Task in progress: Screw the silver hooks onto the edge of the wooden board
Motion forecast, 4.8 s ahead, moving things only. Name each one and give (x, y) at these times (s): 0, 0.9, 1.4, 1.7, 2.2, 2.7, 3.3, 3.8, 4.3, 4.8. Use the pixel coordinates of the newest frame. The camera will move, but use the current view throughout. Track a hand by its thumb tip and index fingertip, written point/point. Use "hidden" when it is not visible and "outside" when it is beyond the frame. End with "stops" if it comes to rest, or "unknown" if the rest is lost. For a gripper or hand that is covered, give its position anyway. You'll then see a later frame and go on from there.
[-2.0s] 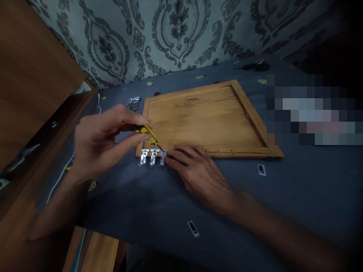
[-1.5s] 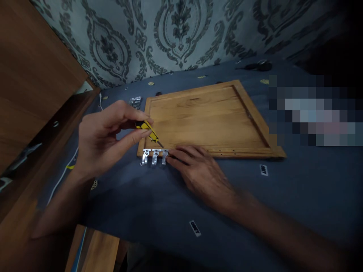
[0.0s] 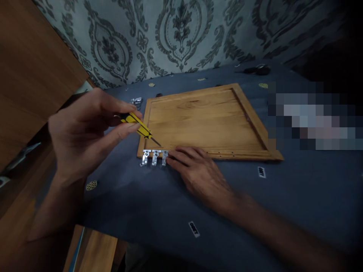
yellow and black screwdriver: (142, 128) (154, 138) (156, 139) (157, 140) (157, 140) (141, 131) (131, 117) (117, 136) (105, 127) (136, 134)
left hand: (138, 126)/(140, 109) (148, 138)/(160, 123) (152, 141)/(158, 130) (155, 142)/(155, 131) (156, 141)/(155, 130) (138, 129)/(135, 113) (128, 113)/(123, 107) (113, 138)/(111, 137) (102, 119)/(77, 101) (132, 128)/(129, 118)

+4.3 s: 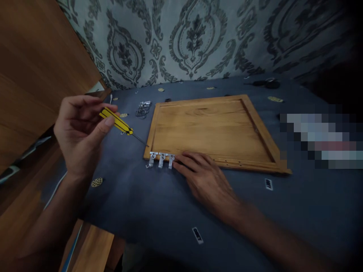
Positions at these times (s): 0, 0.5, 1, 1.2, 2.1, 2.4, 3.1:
yellow and black screwdriver: (124, 127) (150, 136) (153, 139) (152, 139) (130, 145) (130, 146) (131, 148)
left hand: (121, 119)/(103, 102) (147, 129)/(147, 120) (149, 132)/(152, 121) (149, 134)/(152, 121) (128, 151)/(128, 151) (148, 145)/(155, 143) (167, 151)/(174, 150)

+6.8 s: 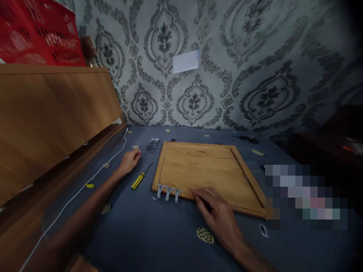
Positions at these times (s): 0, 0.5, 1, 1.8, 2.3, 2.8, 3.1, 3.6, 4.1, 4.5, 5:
silver metal hook: hidden hidden hidden hidden hidden hidden (180, 188) (186, 194) (190, 196) stops
left hand: (143, 156)/(142, 151) (148, 150)/(147, 146) (147, 152)/(145, 147) (164, 172)/(169, 178) (172, 181)/(176, 187) (174, 180)/(173, 185) (176, 178)/(178, 183) (188, 183)/(188, 183) (179, 215)/(175, 189) (169, 212)/(169, 189) (171, 208)/(169, 190)
right hand: (196, 195)/(187, 192) (197, 196)/(186, 192) (197, 196)/(186, 193) (193, 205)/(181, 188) (187, 203)/(176, 195) (189, 203)/(178, 194) (191, 202)/(179, 191) (189, 203)/(183, 206) (186, 204)/(184, 213) stops

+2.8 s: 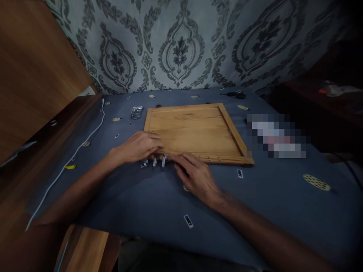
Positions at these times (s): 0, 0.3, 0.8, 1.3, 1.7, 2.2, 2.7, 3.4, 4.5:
silver metal hook: hidden (167, 152) (173, 157) (177, 158) (176, 158) (176, 159) (177, 160) (178, 159) (185, 152)
left hand: (160, 146)/(160, 151) (163, 143)/(164, 148) (174, 145)/(174, 146) (168, 177)/(163, 155) (159, 176)/(157, 155) (160, 172)/(157, 156) (159, 169)/(156, 148) (142, 142)/(145, 142) (123, 148)/(124, 143)
right hand: (177, 164)/(165, 158) (178, 163)/(166, 155) (176, 165)/(171, 168) (174, 166)/(172, 173) (174, 165)/(172, 174) (174, 166)/(172, 175) (174, 165)/(172, 174) (174, 164)/(172, 171) (185, 154)/(187, 162)

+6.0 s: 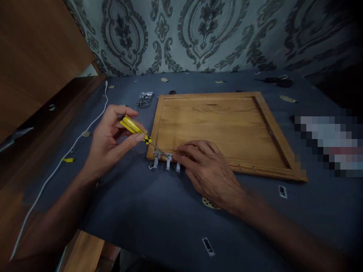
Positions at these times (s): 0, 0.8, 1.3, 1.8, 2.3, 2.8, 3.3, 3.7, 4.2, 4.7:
yellow and black screwdriver: (142, 134) (152, 137) (159, 138) (172, 139) (174, 139) (172, 138) (162, 134) (164, 137) (164, 138) (169, 139)
left hand: (146, 137)/(137, 117) (156, 138)/(141, 120) (159, 143)/(157, 120) (174, 134)/(178, 121) (176, 135)/(183, 124) (171, 132)/(179, 119) (161, 128)/(162, 112) (170, 136)/(166, 119) (162, 132)/(168, 119) (167, 134)/(177, 122)

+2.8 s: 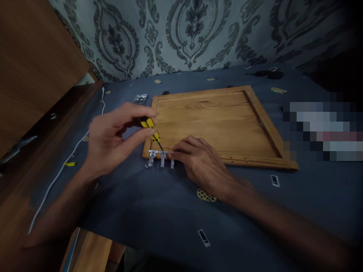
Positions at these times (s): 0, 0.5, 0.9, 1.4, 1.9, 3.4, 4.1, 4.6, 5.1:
yellow and black screwdriver: (154, 133) (147, 131) (149, 134) (149, 134) (152, 135) (159, 137) (137, 126) (121, 117) (117, 125)
left hand: (156, 129)/(160, 116) (149, 126)/(147, 111) (156, 133)/(152, 118) (150, 130)/(152, 117) (154, 132)/(161, 119) (162, 131)/(168, 124) (133, 113)/(135, 95) (122, 105)/(117, 98) (119, 125)/(114, 124)
right hand: (181, 158)/(168, 159) (182, 157)/(168, 159) (181, 156)/(168, 159) (182, 158)/(168, 159) (182, 157)/(168, 159) (180, 158)/(168, 159) (182, 158)/(168, 159) (185, 151)/(164, 147) (202, 160)/(191, 146)

